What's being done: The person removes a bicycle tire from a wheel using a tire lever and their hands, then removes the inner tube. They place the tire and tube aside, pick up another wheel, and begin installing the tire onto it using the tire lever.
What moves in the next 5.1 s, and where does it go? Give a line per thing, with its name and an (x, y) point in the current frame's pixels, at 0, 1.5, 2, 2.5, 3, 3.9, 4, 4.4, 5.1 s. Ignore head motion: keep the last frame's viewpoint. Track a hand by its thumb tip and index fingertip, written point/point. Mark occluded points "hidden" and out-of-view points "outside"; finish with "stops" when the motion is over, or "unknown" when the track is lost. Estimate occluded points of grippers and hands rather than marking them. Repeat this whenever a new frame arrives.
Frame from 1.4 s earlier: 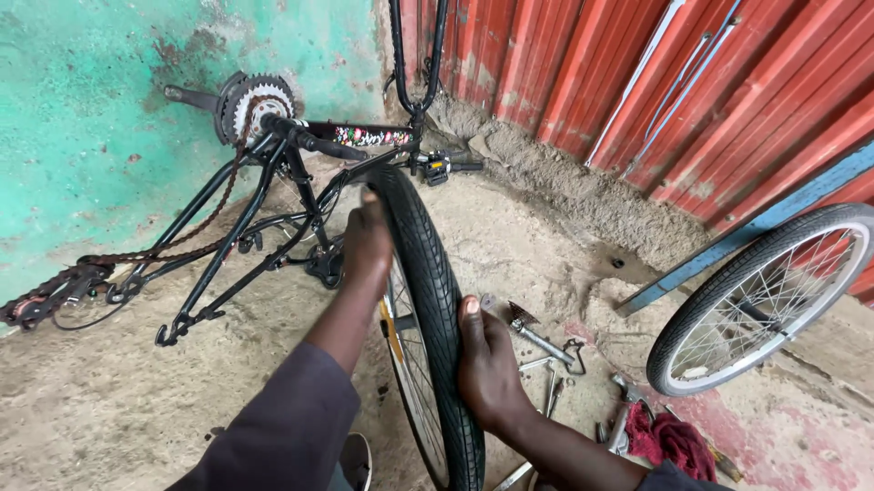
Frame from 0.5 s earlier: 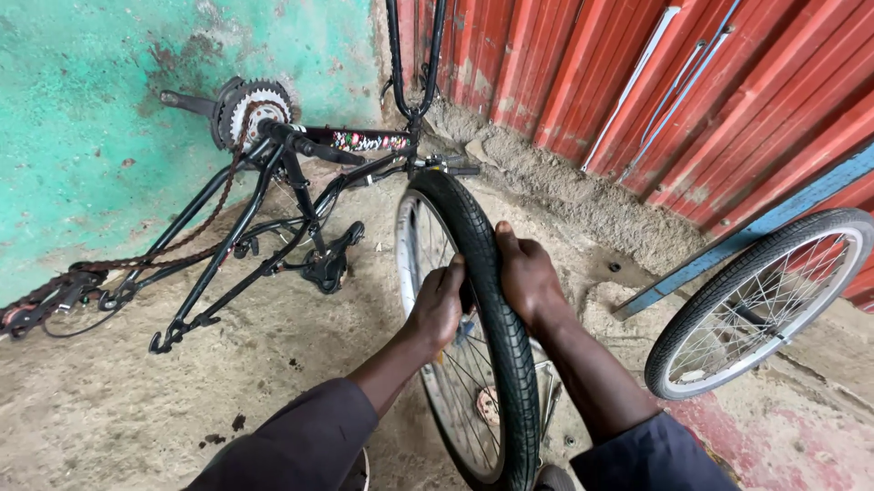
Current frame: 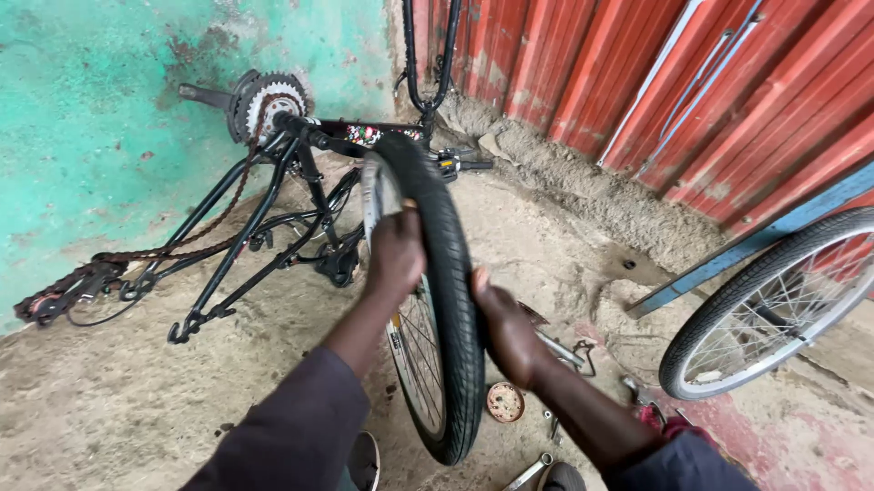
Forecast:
black bicycle tire: (434, 293) (472, 315) (461, 307) (463, 307) (467, 309) (475, 306) (474, 310) (499, 314) (519, 283)
silver spoked rim with gold disc: (412, 303) (447, 324) (430, 302) (434, 302) (431, 304) (427, 301) (428, 302) (416, 278) (398, 274)
left hand: (410, 205)/(426, 240) (463, 273)/(466, 284) (455, 266)/(453, 271) (457, 268)/(449, 274) (467, 258)/(460, 258) (453, 247)/(452, 264) (450, 248)/(450, 264) (381, 208)/(401, 227) (396, 221)/(410, 244)
right hand: (474, 269)/(445, 302) (466, 203)/(475, 235) (479, 241)/(480, 240) (471, 266)/(473, 258) (459, 251)/(481, 271) (494, 268)/(499, 271) (496, 271)/(503, 273) (540, 259)/(542, 266) (533, 239)/(538, 256)

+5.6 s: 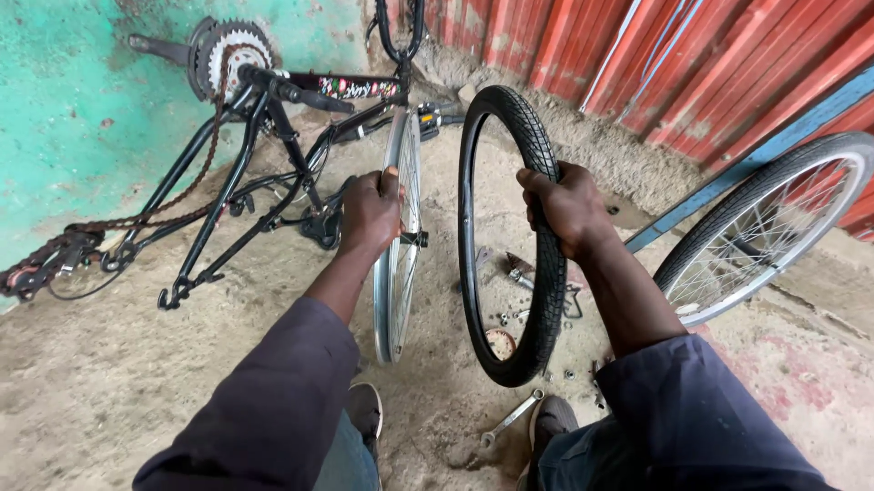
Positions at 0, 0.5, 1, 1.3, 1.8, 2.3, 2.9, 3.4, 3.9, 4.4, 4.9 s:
black bicycle tire: (513, 235) (473, 239) (508, 191) (561, 208) (597, 198) (482, 231) (432, 258) (463, 233) (441, 223) (440, 222) (434, 226)
silver spoked rim with gold disc: (400, 237) (358, 255) (332, 248) (325, 262) (331, 263) (308, 251) (307, 250) (306, 235) stops
left hand: (389, 173)/(404, 196) (368, 213)/(354, 226) (319, 222)/(312, 209) (319, 220)/(300, 228) (303, 212)/(293, 200) (272, 213)/(256, 187) (301, 203)/(276, 200) (482, 213)/(458, 230) (452, 183)/(437, 215) (443, 187)/(431, 207) (448, 194)/(435, 209)
right hand: (527, 174)/(532, 193) (491, 171)/(497, 190) (513, 155)/(526, 167) (604, 144)/(617, 161) (645, 123)/(644, 137) (466, 207)/(479, 206) (411, 232)/(423, 241) (525, 128)/(505, 153) (526, 243)/(532, 248) (499, 356)/(497, 353) (495, 350)/(497, 349)

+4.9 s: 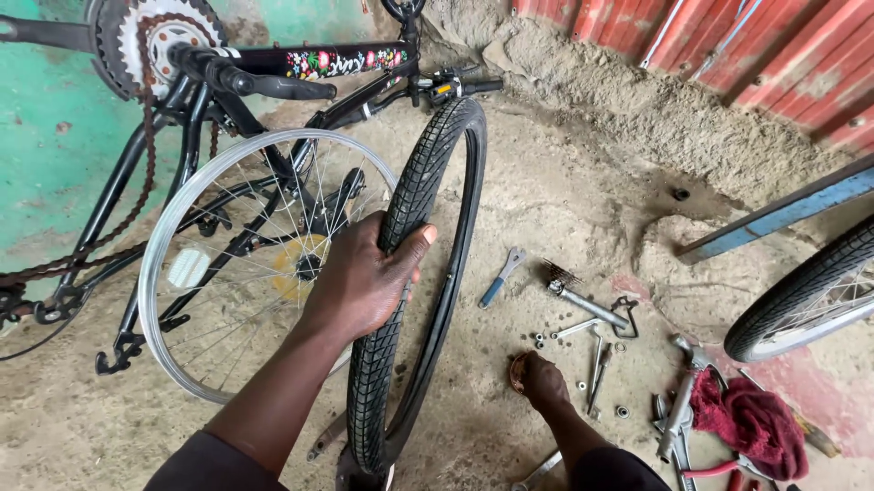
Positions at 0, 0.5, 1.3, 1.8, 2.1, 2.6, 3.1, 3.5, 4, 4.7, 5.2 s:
black bicycle tire: (415, 284) (405, 297) (399, 314) (392, 336) (391, 271) (433, 201) (410, 216) (402, 224) (400, 227) (393, 230) (396, 236)
left hand: (433, 238)/(419, 254) (407, 222)/(400, 258) (296, 278)/(392, 298) (356, 308)/(344, 326) (365, 229)/(382, 250) (347, 278)/(335, 268) (335, 272)/(323, 256) (329, 279)/(323, 271) (328, 272)/(321, 274) (325, 275)/(315, 264) (337, 283)/(332, 267)
right hand: (526, 369)/(528, 367) (509, 363)/(510, 365) (444, 167)/(426, 189) (414, 310)/(402, 284) (339, 378)/(336, 385) (377, 264)/(369, 261) (358, 268)/(358, 258) (346, 274)/(345, 257) (343, 278)/(344, 264) (345, 264)/(332, 292) (351, 255)/(343, 305)

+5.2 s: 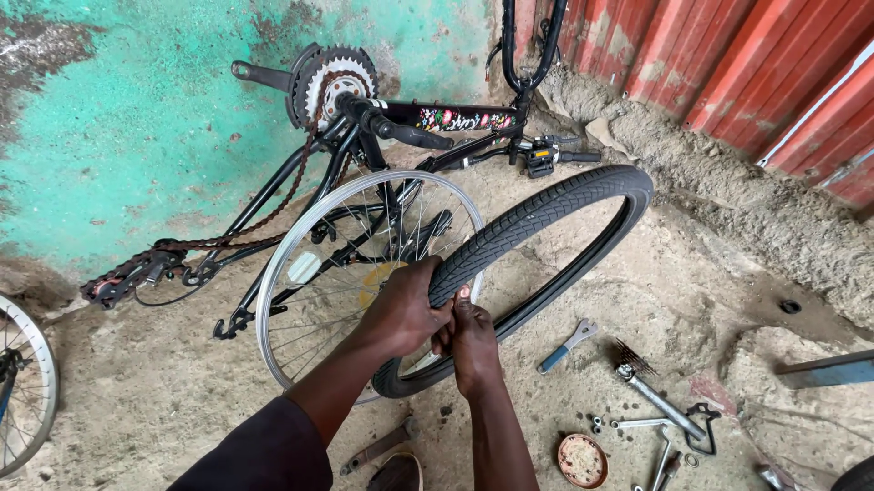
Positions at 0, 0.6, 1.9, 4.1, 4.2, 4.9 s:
black bicycle tire: (512, 280) (512, 284) (506, 281) (769, 419) (710, 421) (583, 380)
left hand: (455, 308)/(451, 294) (447, 303)/(444, 289) (439, 298)/(435, 276) (465, 288)/(470, 241) (463, 274)/(470, 240) (468, 289)/(481, 254)
right hand: (466, 288)/(450, 329) (454, 298)/(442, 311) (462, 304)/(446, 304) unknown

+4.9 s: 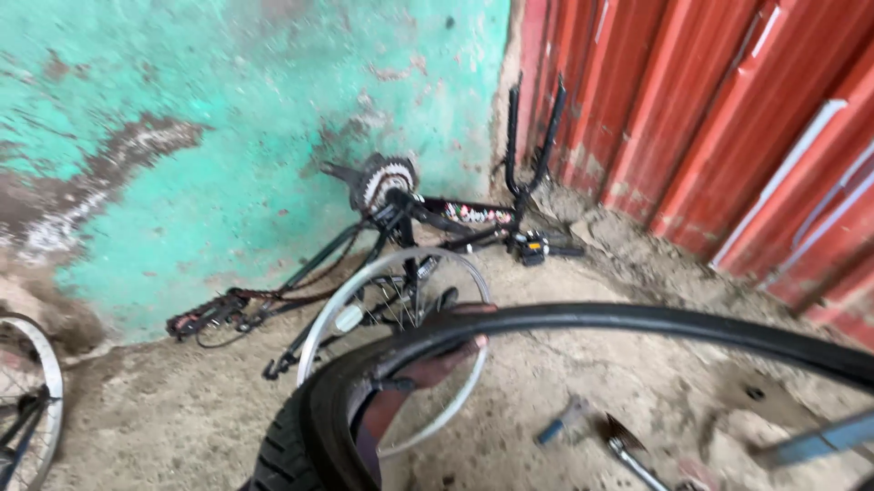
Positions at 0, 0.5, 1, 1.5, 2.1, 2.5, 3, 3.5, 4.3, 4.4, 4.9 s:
black bicycle tire: (574, 409) (575, 388) (667, 442) (671, 352) (704, 427) (696, 450) (669, 448) outside outside outside outside
left hand: (487, 337)/(497, 311) (480, 349)/(488, 318) (449, 352)/(455, 338) (478, 312)/(468, 303) (534, 310)/(515, 313) (535, 318)/(513, 318) (492, 360)/(488, 349) (515, 460)/(509, 420) (521, 467)/(517, 438) stops

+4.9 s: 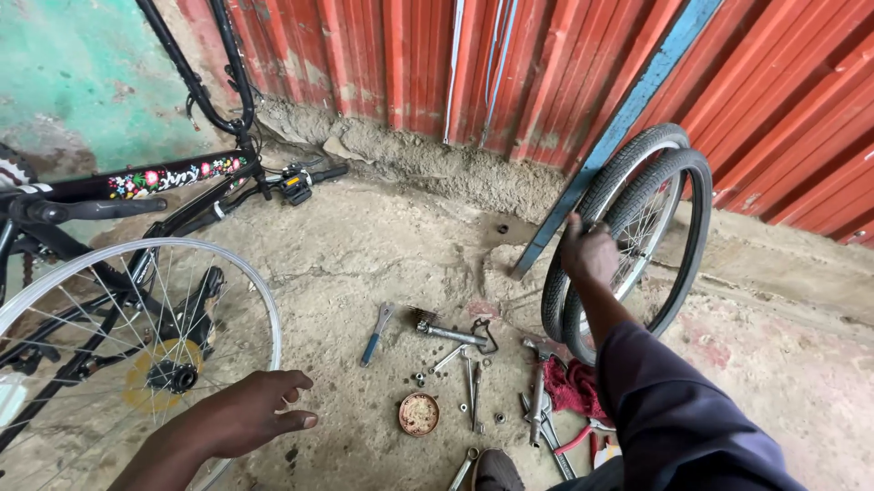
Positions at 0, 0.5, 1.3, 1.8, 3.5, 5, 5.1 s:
black bicycle tire: (639, 256) (620, 283) stops
silver spoked rim with gold disc: (143, 375) (145, 387) (213, 356) (232, 367) (144, 368) stops
spoked wheel with black tire: (615, 235) (615, 235) (615, 235) (615, 235) (620, 237) (537, 298) (536, 300)
left hand: (308, 421)/(301, 395) (39, 359)/outside (173, 325)/(160, 334) (233, 328)/(226, 345) (134, 309)/(117, 294) (422, 397)/(386, 310) (426, 398)/(389, 310)
right hand: (571, 218)/(587, 237) (571, 196)/(588, 210) (330, 409)/(344, 370) (285, 421)/(296, 382) (549, 239)/(572, 246) (536, 180)/(555, 203) (534, 177)/(553, 200)

